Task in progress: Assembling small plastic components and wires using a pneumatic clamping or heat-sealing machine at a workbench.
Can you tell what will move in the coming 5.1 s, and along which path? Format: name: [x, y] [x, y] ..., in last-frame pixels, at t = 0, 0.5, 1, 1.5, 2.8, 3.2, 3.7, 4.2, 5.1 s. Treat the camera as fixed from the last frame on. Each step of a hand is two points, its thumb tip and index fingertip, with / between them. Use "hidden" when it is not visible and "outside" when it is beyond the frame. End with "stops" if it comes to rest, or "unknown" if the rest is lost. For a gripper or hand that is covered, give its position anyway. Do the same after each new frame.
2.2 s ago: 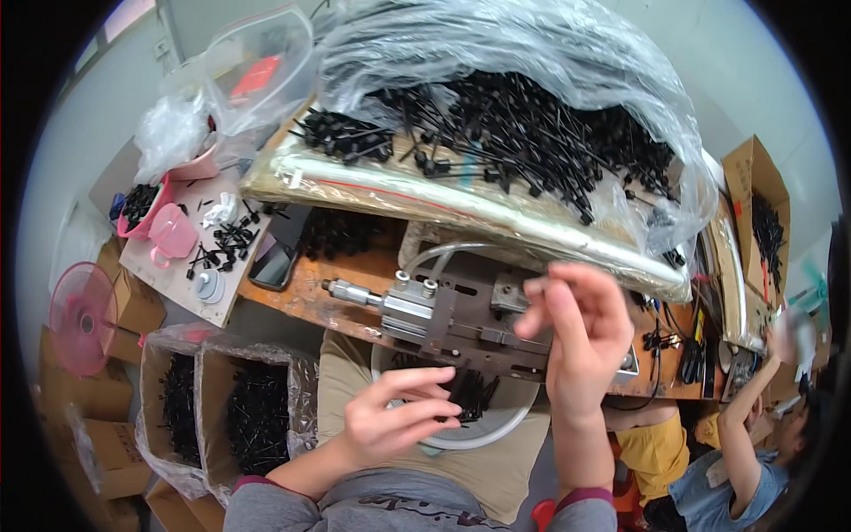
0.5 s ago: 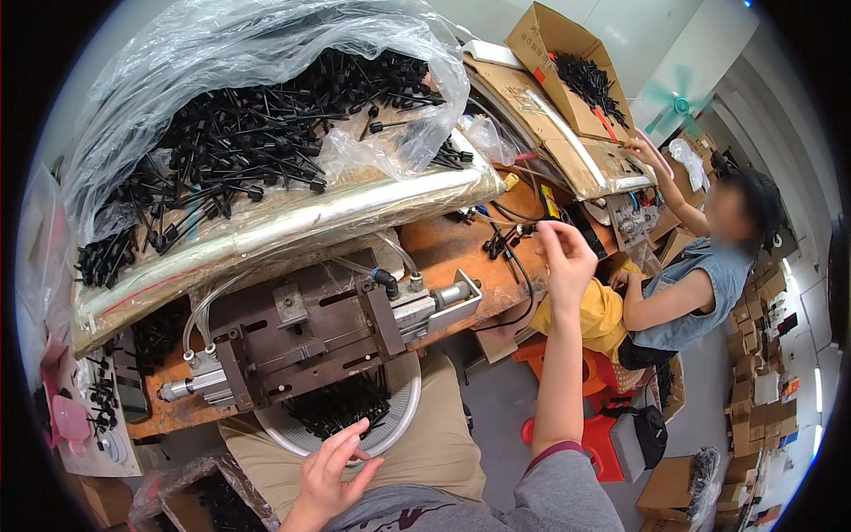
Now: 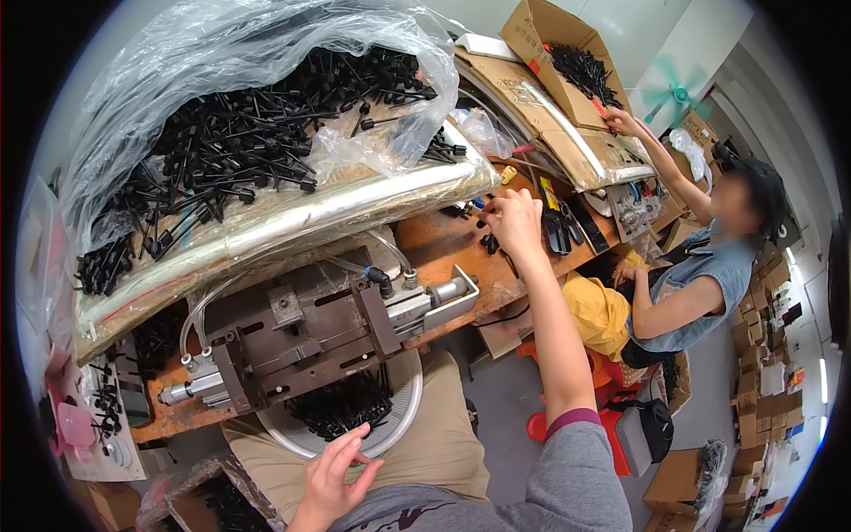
black plastic stem: hidden hidden hidden [281, 172] [309, 410] hidden hidden hidden hidden
left hand: [379, 463]/[357, 437] [385, 464]/[362, 435] [380, 466]/[355, 439] [379, 464]/[360, 439] [329, 462]/[312, 434] [312, 474]/[292, 457] [264, 487]/[240, 478] [379, 474]/[311, 431] [348, 473]/[286, 446]
right hand: [484, 219]/[489, 215] [533, 190]/[543, 175] [276, 144]/[286, 112] [283, 183]/[300, 173] [311, 366]/[303, 368] [260, 321]/[254, 327] [46, 292]/[42, 240] [473, 306]/[464, 305] [423, 166]/[427, 156]

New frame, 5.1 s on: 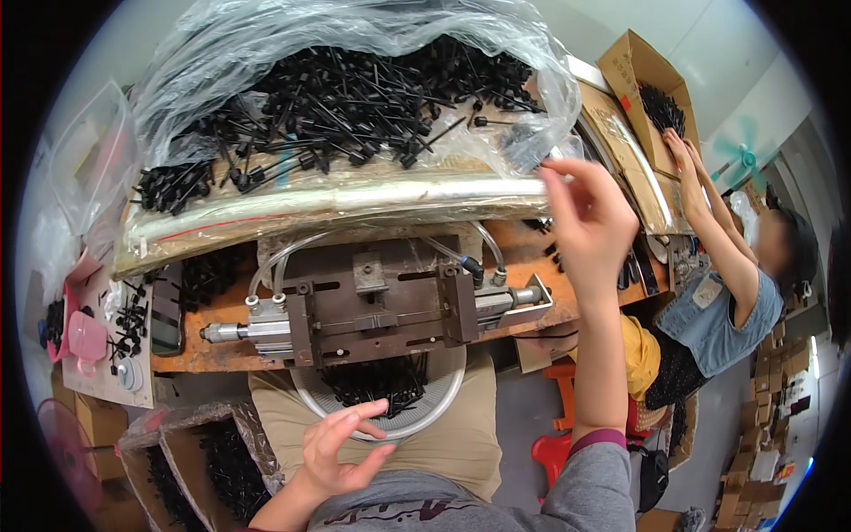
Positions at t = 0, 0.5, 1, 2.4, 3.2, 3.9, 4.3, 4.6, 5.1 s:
black plastic stem: hidden [393, 123] [461, 101] [373, 310] hidden hidden hidden hidden hidden
black plastic stem: hidden hidden hidden [393, 135] [371, 251] [388, 317] [422, 331] [420, 343] [393, 355]
left hand: [389, 447]/[350, 409] [372, 450]/[340, 421] [356, 409]/[341, 369] [387, 135]/[389, 124] [360, 324]/[377, 292] [376, 358]/[400, 343] [413, 375]/[445, 361] [411, 378]/[440, 365] [398, 395]/[408, 381]
right hand: [548, 177]/[552, 170] [418, 136]/[398, 129] [454, 107]/[461, 102] [390, 373]/[387, 362] [437, 401]/[445, 393] [581, 358]/[602, 352] [580, 359]/[603, 356] [692, 372]/[713, 357] [579, 367]/[568, 340]

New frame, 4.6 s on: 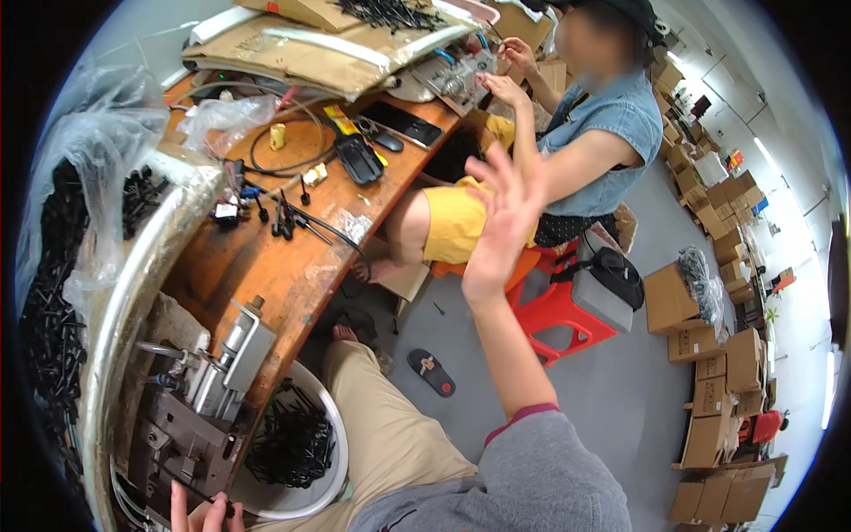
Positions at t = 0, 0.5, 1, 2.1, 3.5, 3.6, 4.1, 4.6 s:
black plastic stem: [194, 489] [209, 496] [199, 485] [193, 458] hidden hidden hidden hidden
bunch of black plastic stems: hidden hidden hidden hidden [61, 309] [56, 324] [144, 411] [236, 465]
black plastic stem: hidden hidden hidden hidden hidden hidden [208, 494] [192, 459]
left hand: [227, 508]/[215, 497] [249, 513]/[229, 511] [247, 514]/[221, 510] [243, 492]/[226, 486] outside/[203, 521] [197, 517]/[161, 510] [249, 523]/[222, 517] [242, 491]/[221, 484]
right hand: [516, 210]/[542, 156] [330, 368]/[300, 344] [325, 523]/[310, 515] [265, 509]/[257, 507] [47, 320]/[62, 298] [47, 339]/[58, 315] [153, 441]/[156, 426] [243, 489]/[244, 477]

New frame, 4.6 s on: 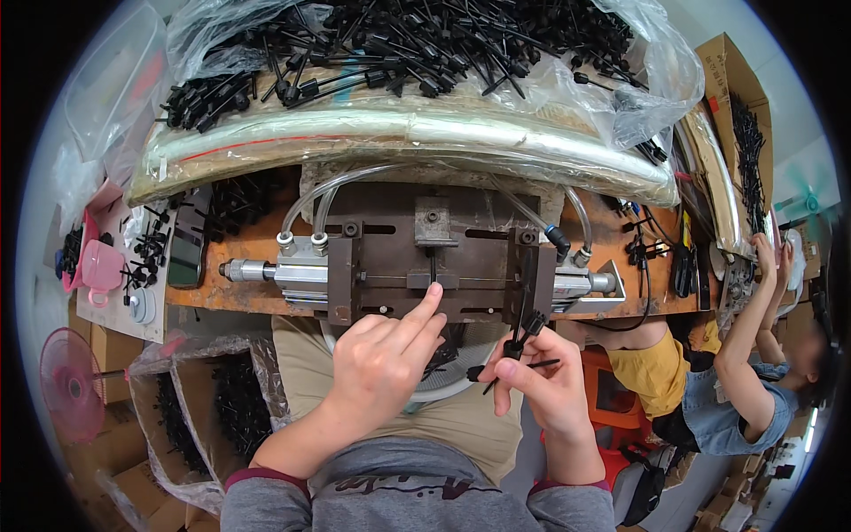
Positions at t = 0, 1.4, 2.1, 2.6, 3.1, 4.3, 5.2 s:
bunch of black plastic stems: [519, 346] [513, 341] [530, 347] [541, 370] [529, 355] [538, 338] [510, 356]
black plastic stem: hidden [454, 374] [435, 327] [430, 275] [420, 273] hidden hidden
black plastic stem: hidden hidden hidden hidden hidden [460, 405] [431, 272]
left hand: [433, 343]/[435, 321] [426, 430]/[439, 405] [422, 388]/[432, 364] [424, 343]/[429, 322] [419, 337]/[424, 319] [415, 433]/[442, 421] [427, 343]/[433, 322]
right hand: [500, 365]/[496, 354] [479, 339]/[458, 341] [505, 348]/[492, 330] [524, 377]/[509, 360] [509, 371]/[503, 350] [531, 347]/[509, 339] [477, 401]/[498, 380]

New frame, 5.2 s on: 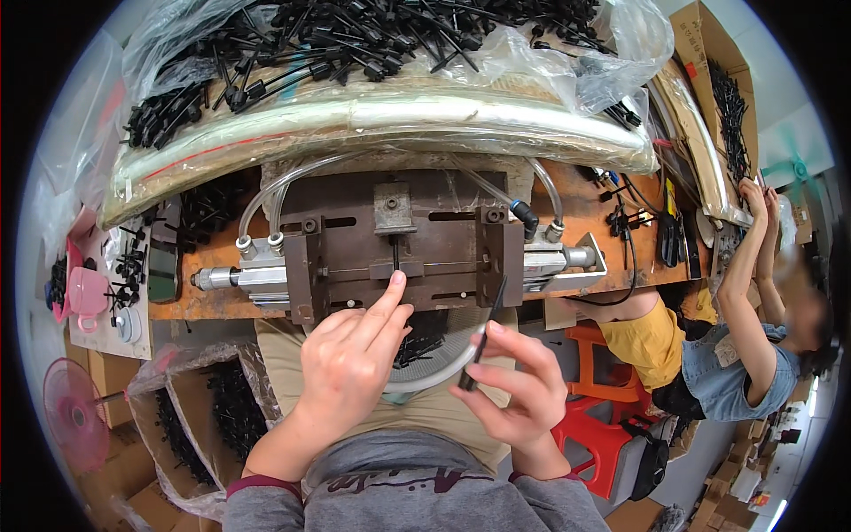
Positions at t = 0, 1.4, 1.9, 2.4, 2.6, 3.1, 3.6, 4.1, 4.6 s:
bunch of black plastic stems: [483, 342] [400, 259] hidden hidden hidden hidden hidden hidden hidden
bunch of black plastic stems: hidden hidden hidden [357, 58] [376, 62] [413, 60] [512, 39] [485, 164] [374, 306]
left hand: [399, 334]/[402, 311] [394, 413]/[402, 400] [409, 401]/[423, 361] [414, 402]/[428, 378] [411, 399]/[426, 380] [399, 395]/[424, 373] [418, 405]/[435, 381] [458, 394]/[440, 290] [378, 311]/[433, 303]
right hand: [453, 390]/[471, 367] [411, 331]/[406, 315] [385, 301]/[391, 266] [351, 80]/[368, 38] [380, 78]/[386, 50] [432, 74]/[425, 53] [504, 33]/[494, 25] [497, 192]/[489, 132] [392, 364]/[413, 307]

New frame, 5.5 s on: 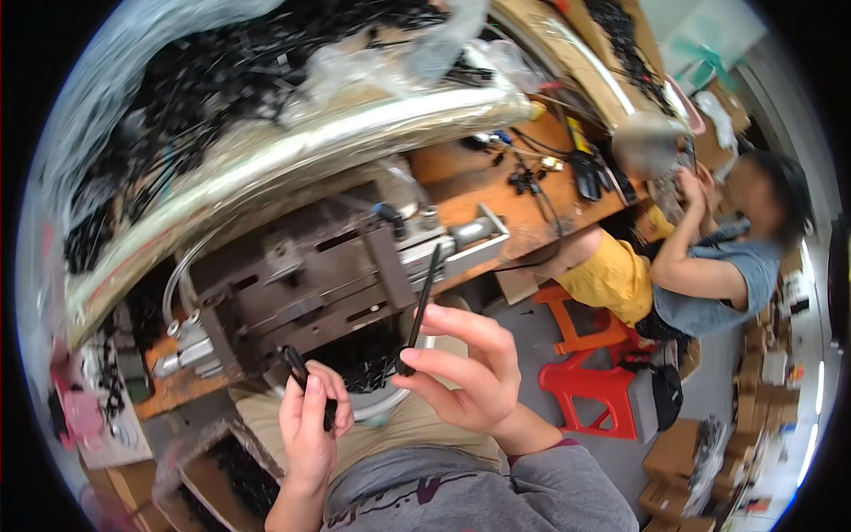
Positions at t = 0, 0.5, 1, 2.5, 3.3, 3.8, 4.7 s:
bunch of black plastic stems: [306, 382] [268, 391] [266, 394] [262, 396] [283, 400] [286, 391] [290, 398]
black plastic stem: [420, 313] [312, 302] [310, 297] hidden hidden hidden hidden
left hand: [311, 375]/[327, 395] [273, 388]/[298, 411] [267, 389]/[292, 401] [259, 391]/[288, 380] [281, 396]/[311, 384] [268, 384]/[321, 385] [229, 396]/[326, 378]
right hand: [393, 379]/[403, 353] [343, 367]/[335, 350] [349, 365]/[337, 347] [343, 358]/[330, 338] outside outside [387, 498]/[401, 500]

